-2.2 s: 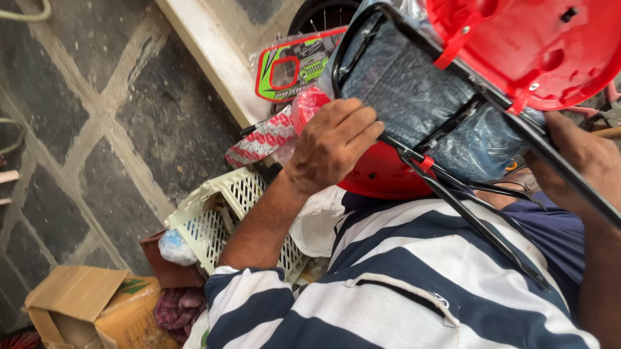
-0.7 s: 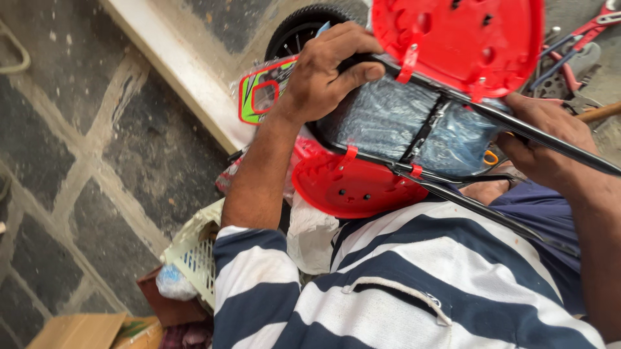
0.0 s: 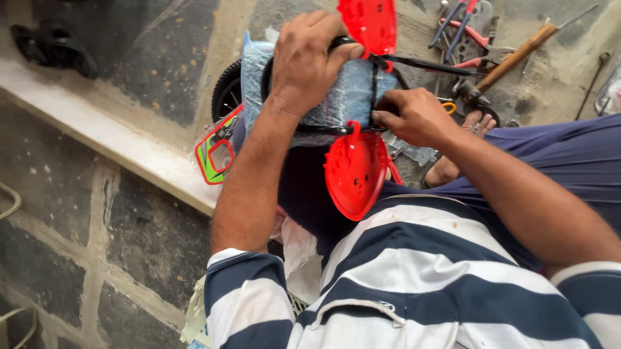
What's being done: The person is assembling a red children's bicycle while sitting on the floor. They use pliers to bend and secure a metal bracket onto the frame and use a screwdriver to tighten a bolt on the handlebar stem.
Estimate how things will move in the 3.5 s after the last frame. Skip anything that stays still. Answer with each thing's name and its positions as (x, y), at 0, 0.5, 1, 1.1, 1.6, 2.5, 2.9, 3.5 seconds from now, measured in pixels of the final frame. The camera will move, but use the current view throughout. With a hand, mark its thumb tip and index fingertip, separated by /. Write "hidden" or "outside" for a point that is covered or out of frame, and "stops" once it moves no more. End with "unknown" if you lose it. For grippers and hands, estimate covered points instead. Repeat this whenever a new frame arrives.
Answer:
bicycle rear carrier with wrapped blue seat and red side guards: (340, 92) (350, 73) (349, 75) (350, 78) (357, 56) (343, 54) (343, 48) (341, 44)
left hand: (366, 47)/(343, 38) (389, 41)/(373, 25) (391, 34)/(377, 14) (395, 36)/(375, 19) (390, 19)/(378, 1) (382, 11)/outside stops
right hand: (375, 116)/(380, 110) (386, 96)/(392, 92) (465, 101)/(466, 98) (479, 79)/(481, 76) (385, 254)/(346, 212) (418, 235)/(412, 227) (425, 234)/(415, 222) (420, 254)/(409, 246)

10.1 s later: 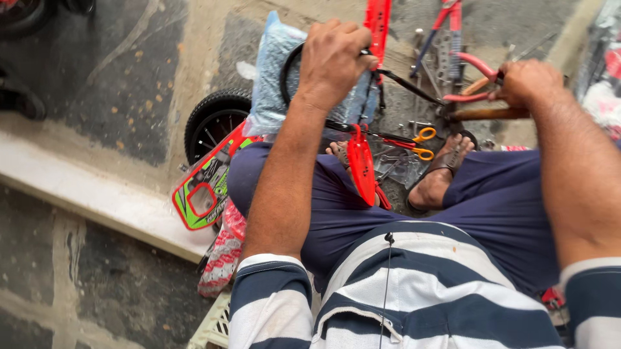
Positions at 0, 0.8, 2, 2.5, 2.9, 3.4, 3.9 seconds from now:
bicycle rear carrier with wrapped blue seat and red side guards: (335, 87) (340, 98) (329, 99) stops
combination pliers with pinkish-red handles: (490, 80) (485, 146) (399, 135) (398, 142) (399, 137) (398, 134) (396, 139)
left hand: (381, 60)/(365, 47) (374, 66)/(360, 54) (383, 73)/(369, 63) unknown
right hand: (492, 97)/(503, 76) (468, 151)/(458, 143) (408, 159)/(413, 140) (403, 170)/(411, 157) (410, 158)/(417, 147) (408, 154)/(418, 142) (408, 161)/(411, 141)

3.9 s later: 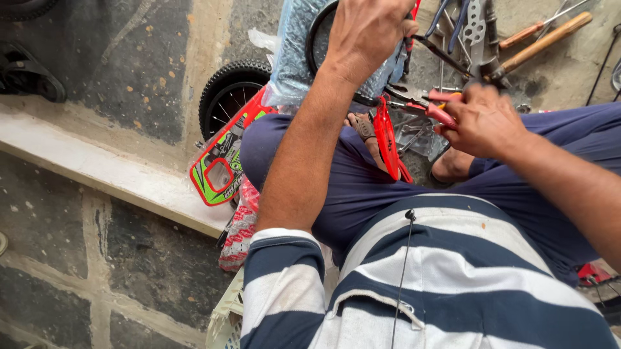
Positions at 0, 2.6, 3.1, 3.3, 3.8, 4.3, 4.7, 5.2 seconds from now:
combination pliers with pinkish-red handles: (427, 103) (428, 111) (429, 112) (428, 107) (438, 123) (447, 80) (446, 87) (446, 92)
left hand: (416, 23)/(403, 4) (417, 26)/(403, 25) (410, 25)/(401, 33) unknown
right hand: (440, 127)/(444, 105) (448, 142)/(444, 106) (450, 143)/(445, 103) (442, 138)/(443, 100) (445, 147)/(454, 142) (449, 117)/(453, 88) (449, 115)/(452, 93) (446, 121)/(459, 126)

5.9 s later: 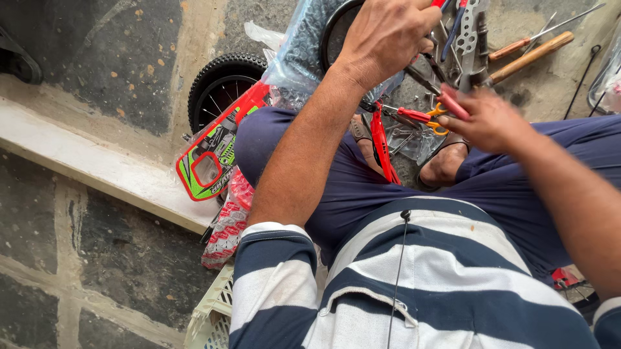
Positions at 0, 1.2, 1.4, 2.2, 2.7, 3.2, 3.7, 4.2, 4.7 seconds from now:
combination pliers with pinkish-red handles: (441, 95) (439, 93) (441, 100) (440, 99) (441, 103) (441, 98) (440, 102) (440, 99) (437, 117)
right hand: (445, 121)/(445, 106) (448, 124)/(450, 105) (445, 134)/(443, 122) (449, 123)/(448, 111) (447, 135)/(451, 118) (453, 123)/(461, 86) (436, 141)/(438, 113) (448, 128)/(458, 84) (433, 146)/(445, 134)

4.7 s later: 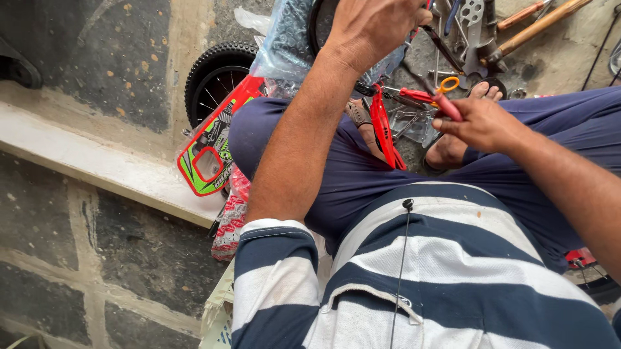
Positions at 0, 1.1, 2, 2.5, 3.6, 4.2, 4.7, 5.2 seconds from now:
bicycle rear carrier with wrapped blue seat and red side guards: (349, 47) (353, 48) (367, 47) (365, 100) (357, 88) (412, 56) (417, 59) (417, 58)
combination pliers with pinkish-red handles: (437, 97) (427, 100) (440, 97) (436, 33) (420, 23) (538, 23) (491, 19) (463, 20)
left hand: (426, 13)/(413, 10) (419, 7)/(408, 14) (346, 29)/outside (351, 103)/(306, 48) (338, 105)/(284, 41) (406, 45)/outside (415, 39)/outside (422, 44)/outside
right hand: (433, 128)/(445, 115) (431, 146)/(428, 131) (450, 132)/(447, 101) (411, 81)/(424, 58) (397, 73)/(411, 60) (550, 53)/(553, 11) (456, 90)/(453, 75) (429, 77)/(440, 53)

